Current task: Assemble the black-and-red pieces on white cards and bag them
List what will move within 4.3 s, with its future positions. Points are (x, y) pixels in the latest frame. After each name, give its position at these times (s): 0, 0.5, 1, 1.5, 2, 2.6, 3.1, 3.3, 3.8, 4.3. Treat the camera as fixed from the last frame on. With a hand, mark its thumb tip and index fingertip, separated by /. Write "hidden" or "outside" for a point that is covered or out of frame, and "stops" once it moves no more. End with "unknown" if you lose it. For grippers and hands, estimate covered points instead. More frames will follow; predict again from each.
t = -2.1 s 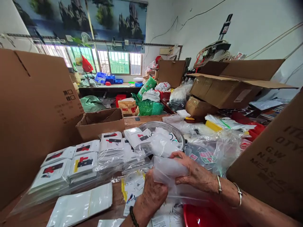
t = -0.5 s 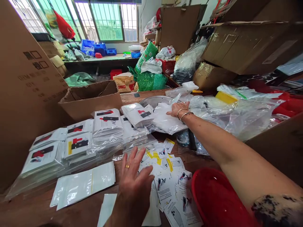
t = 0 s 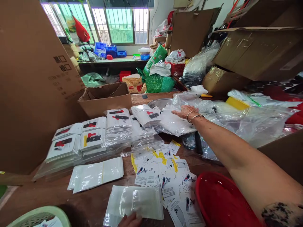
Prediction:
bundle of translucent plastic bags: (176, 121) (150, 150) hidden hidden hidden hidden hidden hidden hidden hidden
pale green plastic basket: (40, 221) (40, 221) outside outside outside hidden outside outside outside outside
bunch of white and yellow cards: (50, 223) (50, 223) outside outside outside outside hidden hidden outside hidden
right hand: (172, 112)/(181, 111) (118, 205)/(112, 201) outside outside outside unknown

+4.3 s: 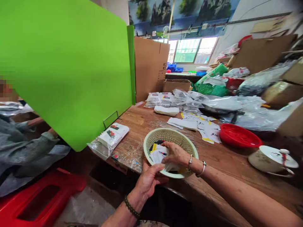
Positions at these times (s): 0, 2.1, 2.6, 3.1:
bunch of white and yellow cards: (160, 156) (206, 119) stops
pile of black-and-red pieces: (167, 158) hidden hidden (168, 151)
right hand: (164, 162)/(159, 152) (201, 117)/(198, 117) unknown

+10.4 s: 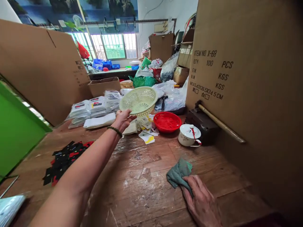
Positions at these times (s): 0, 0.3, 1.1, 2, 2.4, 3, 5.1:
pale green plastic basket: (138, 102) (163, 96) (166, 105) stops
grey-green cloth: (180, 174) (179, 172) hidden (147, 187) (84, 209) (182, 178) (166, 190)
black-and-red piece: hidden hidden hidden (89, 169) (109, 171) (151, 175) (151, 175)
left hand: (135, 110)/(129, 106) (157, 102)/(151, 100) (92, 177)/(99, 172) (93, 168)/(96, 169) (97, 214)/(97, 207) (144, 165)/(141, 169) (104, 168)/(105, 163)

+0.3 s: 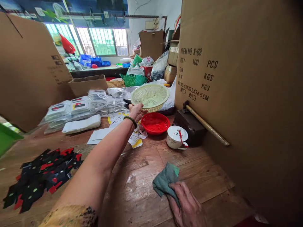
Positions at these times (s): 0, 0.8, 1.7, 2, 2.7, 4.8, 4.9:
pale green plastic basket: (150, 98) (153, 107) stops
grey-green cloth: (166, 180) hidden (130, 202) outside (169, 187) (150, 206) (114, 226)
black-and-red piece: hidden hidden (61, 186) (86, 187) (136, 188) stops
black-and-red piece: hidden hidden hidden hidden hidden (81, 180) (90, 207)
left hand: (145, 104)/(138, 101) (65, 196)/(75, 188) (66, 185)/(71, 185) outside (129, 175)/(125, 180) (83, 182)/(85, 176) (97, 205)/(96, 197)

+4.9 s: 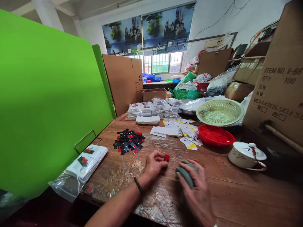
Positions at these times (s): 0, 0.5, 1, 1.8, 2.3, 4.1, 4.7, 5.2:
grey-green cloth: (186, 174) (223, 182) (216, 183) (206, 186) (211, 189) (213, 177) (171, 180) (207, 175)
black-and-red piece: (166, 159) (177, 167) (177, 167) (177, 167) (177, 167) hidden hidden hidden
black-and-red piece: hidden hidden hidden hidden hidden hidden (147, 154) (173, 163)
left hand: (166, 163)/(164, 159) (174, 163)/(175, 161) (136, 144)/(140, 145) (175, 162)/(172, 162) (132, 147)/(135, 149) (147, 149)/(150, 148) (148, 160)/(146, 160) (168, 161)/(169, 162)
right hand: (183, 174)/(182, 166) (211, 171)/(211, 167) unknown

